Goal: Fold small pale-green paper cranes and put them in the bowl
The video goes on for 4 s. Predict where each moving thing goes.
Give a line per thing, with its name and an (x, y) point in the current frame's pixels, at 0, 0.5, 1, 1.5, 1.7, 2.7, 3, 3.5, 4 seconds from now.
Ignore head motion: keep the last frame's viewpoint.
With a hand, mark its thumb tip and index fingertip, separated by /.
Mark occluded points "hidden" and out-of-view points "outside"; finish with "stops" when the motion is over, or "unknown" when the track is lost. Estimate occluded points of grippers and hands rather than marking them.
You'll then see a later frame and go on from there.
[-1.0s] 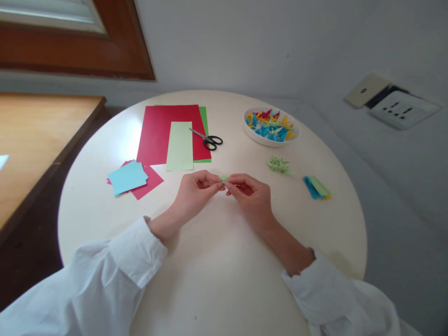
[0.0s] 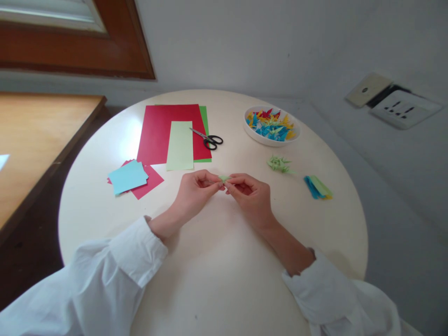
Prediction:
small pale-green folded paper: (224, 178) (223, 178) (222, 180) (221, 181) (221, 181) (219, 176) (219, 182) (224, 188) (228, 186)
left hand: (226, 183)/(222, 185) (224, 183)/(221, 185) (223, 183)/(213, 183) (223, 184)/(208, 180) (223, 182)/(207, 178) (221, 178)/(211, 188) (219, 189)/(224, 181) (219, 194)/(230, 175) (226, 187)/(220, 197)
right hand: (225, 185)/(226, 186) (224, 184)/(226, 184) (224, 184)/(226, 183) (225, 180)/(231, 179) (223, 184)/(228, 174) (225, 181)/(230, 173) (225, 184)/(223, 181) (224, 183)/(224, 185) (228, 179)/(230, 183)

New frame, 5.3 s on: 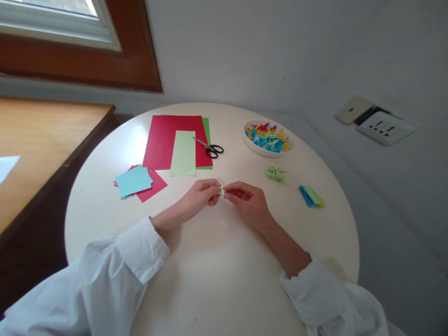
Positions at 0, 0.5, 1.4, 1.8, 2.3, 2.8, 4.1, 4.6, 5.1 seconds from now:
small pale-green folded paper: (222, 191) (223, 193) (221, 191) (221, 191) (223, 189) (225, 190) (225, 187) (223, 196) (215, 303)
left hand: (220, 190)/(218, 196) (221, 194)/(219, 199) (230, 194)/(222, 201) (228, 192)/(221, 201) (224, 192)/(221, 198) (224, 192)/(223, 199) (225, 190)/(222, 197) (222, 199)/(218, 208) (232, 324)/(217, 321)
right hand: (224, 195)/(224, 190) (224, 194)/(225, 196) (225, 194)/(228, 193) (224, 194)/(227, 193) (225, 193)/(226, 193) (225, 191)/(228, 195) (224, 189)/(235, 185) (222, 201)/(234, 191) (220, 297)/(227, 306)

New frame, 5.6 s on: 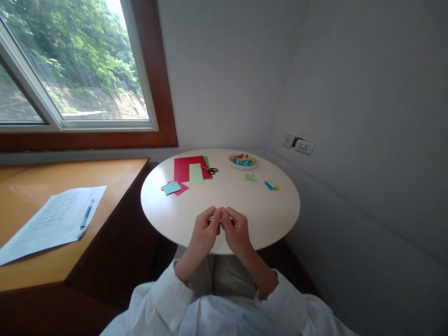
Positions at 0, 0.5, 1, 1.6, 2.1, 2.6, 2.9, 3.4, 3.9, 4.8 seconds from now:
small pale-green folded paper: (221, 220) (217, 226) (219, 230) (218, 230) (219, 225) (213, 219) (209, 216) stops
left hand: (224, 208)/(219, 224) (213, 217)/(208, 238) (219, 222)/(211, 241) (216, 224)/(208, 245) (223, 230)/(216, 223) (212, 221)/(211, 221) (211, 221)/(210, 217) (210, 219)/(210, 215) (210, 220)/(210, 216) (211, 221)/(204, 216)
right hand: (221, 208)/(226, 226) (224, 213)/(229, 235) (222, 216)/(229, 239) (221, 217)/(230, 241) (227, 211)/(229, 234) (226, 215)/(223, 214) (218, 224)/(210, 219) (217, 224)/(208, 217) (219, 222)/(210, 218) (217, 226)/(210, 218)

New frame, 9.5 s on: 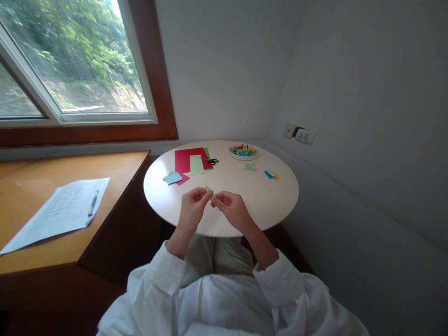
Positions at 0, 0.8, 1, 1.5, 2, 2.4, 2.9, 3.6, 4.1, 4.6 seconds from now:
small pale-green folded paper: (210, 192) (207, 184) (203, 181) (210, 184) (211, 186) (218, 191) stops
left hand: (215, 192)/(213, 197) (210, 182)/(206, 188) (206, 178)/(203, 184) (215, 183)/(212, 192) (219, 186)/(212, 199) (219, 193)/(214, 202) (225, 197)/(222, 201) (225, 196)/(218, 202) (221, 196)/(223, 202) (218, 195)/(215, 189)
right hand: (210, 198)/(211, 203) (213, 200)/(214, 205) (216, 198)/(215, 203) (212, 187)/(215, 202) (215, 192)/(214, 205) (218, 188)/(218, 187) (216, 191)/(218, 192) stops

